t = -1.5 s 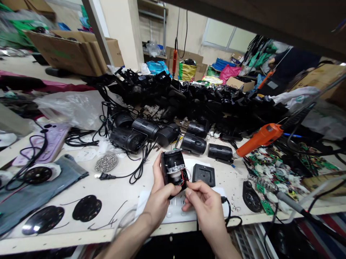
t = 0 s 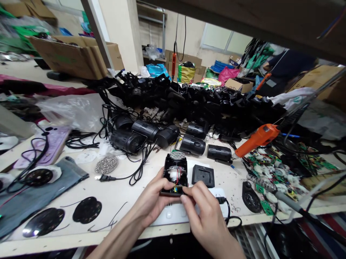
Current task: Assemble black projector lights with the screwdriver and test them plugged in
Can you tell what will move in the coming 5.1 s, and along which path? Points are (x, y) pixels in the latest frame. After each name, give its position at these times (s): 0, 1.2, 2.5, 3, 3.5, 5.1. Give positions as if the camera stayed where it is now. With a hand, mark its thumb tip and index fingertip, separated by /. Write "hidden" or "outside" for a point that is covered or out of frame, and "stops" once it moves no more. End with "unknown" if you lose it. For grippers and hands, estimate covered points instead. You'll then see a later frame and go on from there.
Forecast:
black projector light body: (175, 175) (175, 182) (177, 184) (175, 186) (173, 185) (171, 189)
left hand: (175, 184)/(177, 170) (171, 175)/(177, 174) (174, 179)/(178, 176) (173, 181)/(178, 179) (172, 181)/(176, 177) (164, 181)/(176, 185)
right hand: (187, 197)/(180, 196) (208, 148)/(222, 145) (229, 149)/(230, 148) (224, 157)/(225, 155) (229, 167)/(229, 171) unknown

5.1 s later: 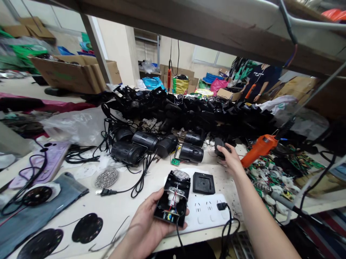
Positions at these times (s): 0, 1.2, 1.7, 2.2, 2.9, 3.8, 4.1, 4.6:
black projector light body: (174, 197) (170, 200) (177, 201) (165, 208) (148, 225) (151, 217) (153, 225) (158, 223)
crumpled white tissue: (105, 160) (105, 160) (105, 160) (105, 160) (96, 162) (155, 184) (156, 190) (164, 185)
left hand: (167, 190)/(178, 193) (165, 187)/(179, 194) (170, 189)/(182, 195) (164, 199)/(172, 202) (134, 215)/(156, 207) (147, 201)/(162, 208) (148, 205)/(166, 214) (154, 204)/(171, 215)

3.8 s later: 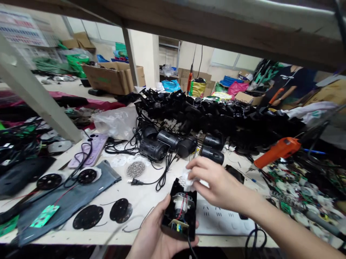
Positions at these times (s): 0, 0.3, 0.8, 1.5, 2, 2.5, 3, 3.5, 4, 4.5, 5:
black projector light body: (180, 210) (183, 218) (186, 217) (186, 217) (188, 224) (186, 214) (186, 216) (188, 216) (191, 216) (191, 214) (193, 218)
crumpled white tissue: (187, 179) (183, 186) (192, 183) (192, 186) (190, 194) (195, 185) (198, 181) (199, 184) stops
left hand: (175, 195)/(190, 204) (177, 199)/(194, 210) (181, 199)/(198, 212) (184, 201)/(195, 211) (186, 204)/(197, 213) (184, 199)/(195, 209) (185, 200)/(195, 209) (186, 199)/(198, 208) (185, 197)/(201, 210) (187, 199)/(202, 209) (187, 198)/(205, 214)
right hand: (197, 176)/(192, 181) (193, 186)/(190, 194) (203, 182)/(200, 190) (191, 185)/(187, 187) (191, 189)/(189, 191) (199, 180)/(197, 179) (203, 175)/(201, 176) (203, 179)/(200, 186) (203, 182)/(202, 185) (205, 182)/(203, 187) (205, 183)/(203, 189)

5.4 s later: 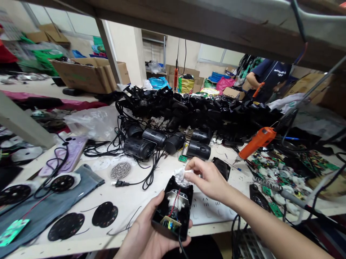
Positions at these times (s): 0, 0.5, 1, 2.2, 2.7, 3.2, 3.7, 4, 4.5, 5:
black projector light body: (174, 209) (176, 208) (176, 212) (174, 213) (161, 211) (162, 208) (177, 199) (175, 203) stops
crumpled white tissue: (182, 178) (180, 177) (182, 183) (181, 185) (156, 154) (97, 148) stops
left hand: (171, 192)/(184, 200) (172, 192)/(186, 201) (174, 195)/(187, 205) (171, 197)/(180, 194) (156, 194)/(171, 207) (153, 196)/(168, 195) (178, 190)/(183, 191) (177, 194)/(183, 194) (172, 192)/(185, 197) (168, 188)/(184, 194)
right hand: (186, 173)/(188, 175) (188, 185)/(186, 191) (192, 186)/(188, 188) (186, 182)/(191, 190) (154, 151)/(154, 155) (137, 141)/(132, 139) (265, 164)/(268, 161) (220, 175)/(221, 160) (218, 173)/(217, 161) (216, 170)/(221, 153)

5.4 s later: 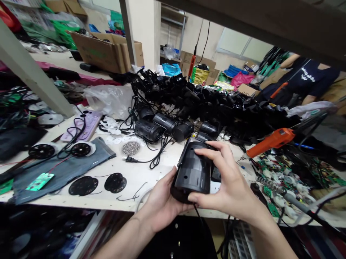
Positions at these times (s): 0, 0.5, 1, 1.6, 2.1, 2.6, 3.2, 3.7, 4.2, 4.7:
black projector light body: (189, 176) (191, 176) (192, 178) (192, 178) (192, 177) (193, 176) (194, 177) (193, 177) (190, 177) (200, 200)
black half-shell cover: (195, 168) (196, 170) (198, 173) (197, 173) (196, 172) (198, 171) (199, 172) (198, 171) (196, 174) (211, 200)
left hand: (178, 167)/(193, 171) (183, 165)/(197, 169) (184, 167)/(198, 171) (181, 166)/(197, 170) (181, 165)/(197, 170) (182, 165)/(199, 171) (183, 165)/(199, 171) (181, 161)/(200, 169) (187, 168)/(192, 167) (208, 211)/(204, 185)
right hand: (192, 194)/(197, 153) (190, 189)/(196, 155) (189, 190)/(195, 157) (189, 189)/(195, 158) (189, 187)/(195, 158) (192, 187)/(198, 158) (191, 188)/(197, 160) (192, 190)/(194, 161) (197, 175)/(190, 161) (213, 186)/(211, 159)

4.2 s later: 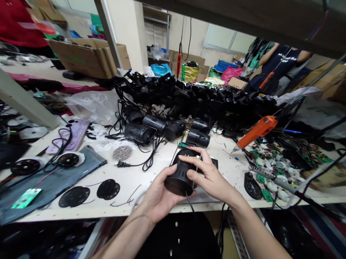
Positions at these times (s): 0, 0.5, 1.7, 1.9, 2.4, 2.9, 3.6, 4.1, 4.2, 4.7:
black projector light body: (181, 174) (190, 195) (220, 227) (218, 233) (215, 247) (218, 248) (219, 244) stops
black half-shell cover: (183, 170) (190, 194) (221, 236) (219, 231) (213, 240) (223, 233) (225, 234) (225, 236) stops
left hand: (177, 166)/(183, 164) (197, 204)/(195, 180) outside/(213, 209) (216, 240)/(219, 219) (212, 224)/(226, 248) (219, 222)/(229, 248) (223, 227)/(224, 243) (224, 231)/(221, 239) (222, 232)/(219, 236) (224, 235)/(221, 235)
right hand: (186, 171)/(179, 159) (200, 180)/(200, 154) (216, 249)/(217, 203) (248, 208)/(225, 198) (241, 194)/(236, 196) (224, 191)/(230, 192) (251, 245)/(246, 256) (243, 238)/(225, 233) (244, 239)/(226, 235) (238, 239)/(225, 232)

